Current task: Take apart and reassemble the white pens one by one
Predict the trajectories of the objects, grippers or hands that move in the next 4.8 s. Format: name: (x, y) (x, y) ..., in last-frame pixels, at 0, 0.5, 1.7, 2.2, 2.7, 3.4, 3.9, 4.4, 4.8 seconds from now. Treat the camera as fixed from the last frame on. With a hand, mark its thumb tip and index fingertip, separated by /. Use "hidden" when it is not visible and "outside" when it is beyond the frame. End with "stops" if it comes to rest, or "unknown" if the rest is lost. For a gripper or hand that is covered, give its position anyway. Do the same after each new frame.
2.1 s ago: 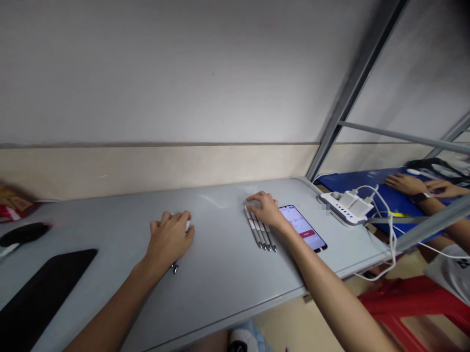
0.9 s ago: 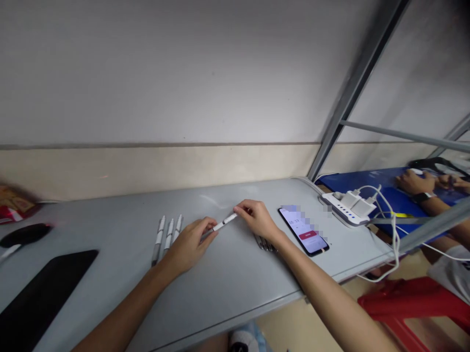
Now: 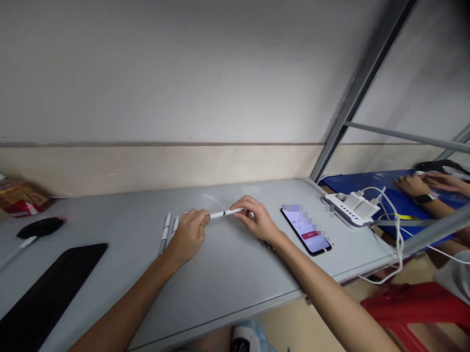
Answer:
left hand: (204, 219)/(208, 226) (212, 220)/(213, 221) (210, 221)/(219, 216) (211, 221)/(218, 217) (213, 223)/(215, 227) (212, 223)/(215, 225) (210, 218)/(210, 216) (211, 219)/(210, 213) (203, 221)/(207, 229)
right hand: (234, 216)/(231, 211) (237, 217)/(233, 217) (249, 213)/(240, 210) (243, 215)/(232, 212) (235, 221)/(231, 219) (234, 217)/(236, 228) (240, 209)/(238, 215) (238, 212)/(236, 213) (235, 220)/(230, 224)

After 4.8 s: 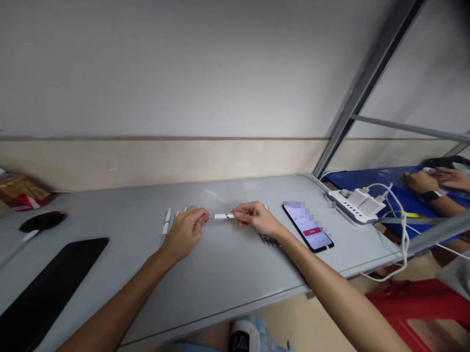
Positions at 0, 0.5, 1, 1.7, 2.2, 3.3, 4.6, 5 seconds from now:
white pen with grey grip: (219, 216) (259, 204) (263, 205) (249, 211) (250, 226) stops
white pen with grey grip: (182, 213) (182, 213) (182, 213) (183, 231) (183, 231) (199, 221) (215, 215) (219, 213)
left hand: (203, 216)/(207, 224) (214, 219)/(213, 214) (189, 213)/(181, 207) (191, 217)/(189, 210) (190, 217)/(186, 213) (204, 218)/(199, 221) (208, 217)/(209, 226) (212, 217)/(213, 221)
right hand: (235, 215)/(231, 219) (259, 185)/(252, 185) (262, 185)/(259, 181) (247, 195)/(244, 193) (244, 204)/(244, 198) (240, 218)/(242, 205) (235, 211)/(234, 216) (235, 214)/(233, 204)

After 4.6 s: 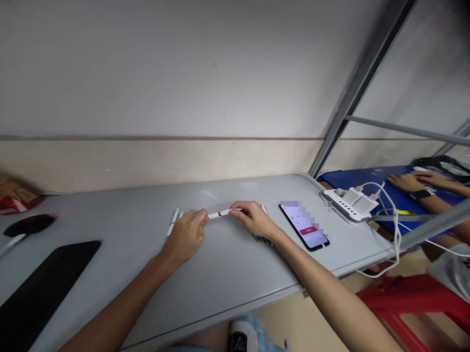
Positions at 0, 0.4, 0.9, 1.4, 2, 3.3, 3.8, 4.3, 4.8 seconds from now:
white pen with grey grip: (211, 216) (216, 214) (216, 214) (216, 216) (222, 208) (215, 215) stops
left hand: (205, 219)/(206, 228) (208, 218)/(210, 222) (211, 219)/(211, 221) (208, 218)/(209, 225) (205, 217)/(211, 213) (210, 220)/(213, 220) (211, 220)/(215, 221) stops
right hand: (232, 212)/(231, 217) (232, 215)/(230, 205) (234, 216)/(232, 210) (238, 215)/(233, 213) (248, 206)/(242, 202) (234, 213)/(235, 216) (233, 216)/(234, 213) (235, 214)/(235, 215) (233, 218)/(232, 216)

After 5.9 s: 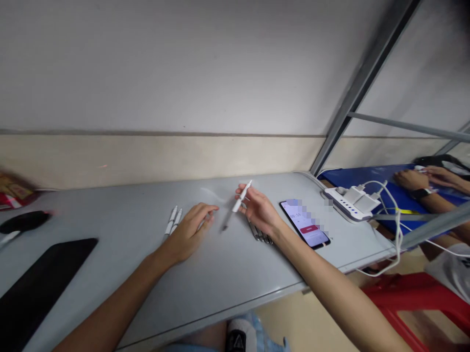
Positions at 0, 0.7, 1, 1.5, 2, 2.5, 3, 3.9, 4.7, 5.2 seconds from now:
white pen with grey grip: (237, 205) (260, 202) (259, 203) (243, 216) (245, 223) stops
white pen with grey grip: (176, 221) hidden hidden hidden hidden (186, 219) (205, 221) (213, 214) stops
left hand: (213, 217)/(219, 212) (201, 216)/(201, 212) (203, 219)/(204, 214) (205, 220)/(207, 216) (187, 216)/(185, 213) (187, 219)/(187, 218) (210, 221)/(212, 217) (208, 219)/(209, 225) (211, 219)/(212, 219) (210, 218)/(211, 221)
right hand: (249, 189)/(242, 189) (262, 182)/(261, 179) (259, 183)/(258, 184) (235, 201)/(234, 199) (238, 216)/(239, 202) (238, 221)/(237, 208) (232, 219)/(232, 204) (235, 205)/(240, 222) (232, 214)/(231, 205) (235, 212)/(232, 211)

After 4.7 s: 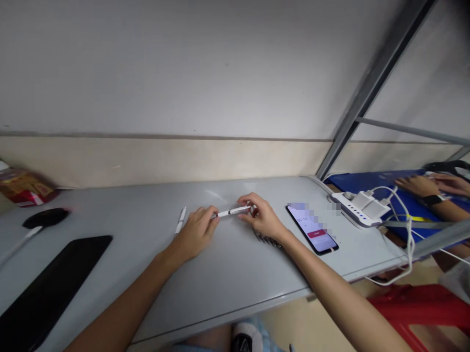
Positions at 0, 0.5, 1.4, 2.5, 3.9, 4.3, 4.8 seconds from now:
white pen with grey grip: (222, 213) (223, 214) (226, 210) (224, 215) (223, 217) (220, 217) (258, 203)
left hand: (219, 219)/(219, 219) (218, 218)/(219, 221) (216, 217)/(225, 212) (216, 220)/(218, 223) (219, 220)/(221, 224) (213, 219)/(216, 226) (201, 208)/(200, 203)
right hand: (240, 215)/(238, 206) (243, 213)/(239, 212) (251, 209)/(243, 208) (242, 212)/(238, 210) (243, 215)/(241, 216) (239, 217)/(241, 228) (263, 187)/(255, 188)

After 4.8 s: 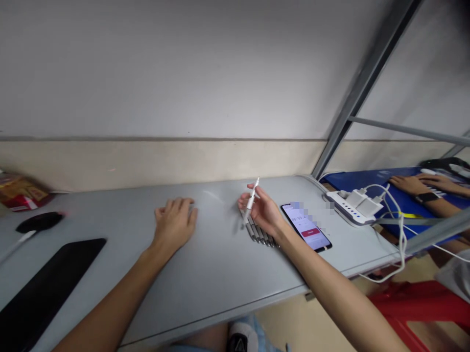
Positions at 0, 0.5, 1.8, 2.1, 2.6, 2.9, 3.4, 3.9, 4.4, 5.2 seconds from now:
white pen with grey grip: (250, 203) (260, 202) (230, 217) (233, 223) (233, 224) (233, 224) (241, 220) (241, 219) hidden hidden
white pen with grey grip: (172, 221) (172, 221) (172, 221) (172, 221) (172, 221) (172, 221) (172, 221) (186, 215) (217, 221) (209, 217)
left hand: (195, 209)/(194, 205) (184, 216)/(181, 212) (182, 219)/(182, 214) (183, 219)/(182, 215) (183, 219)/(183, 213) (183, 219)/(183, 214) (184, 219)/(184, 213) (187, 218)/(186, 214) (223, 227)/(225, 224) (204, 218)/(208, 227)
right hand: (256, 187)/(248, 188) (261, 185)/(258, 176) (232, 223)/(227, 207) (236, 225)/(235, 212) (236, 226)/(236, 226) (233, 227)/(235, 225) (243, 219)/(240, 215) (243, 218)/(239, 206) (227, 220)/(225, 217) (232, 214)/(236, 223)

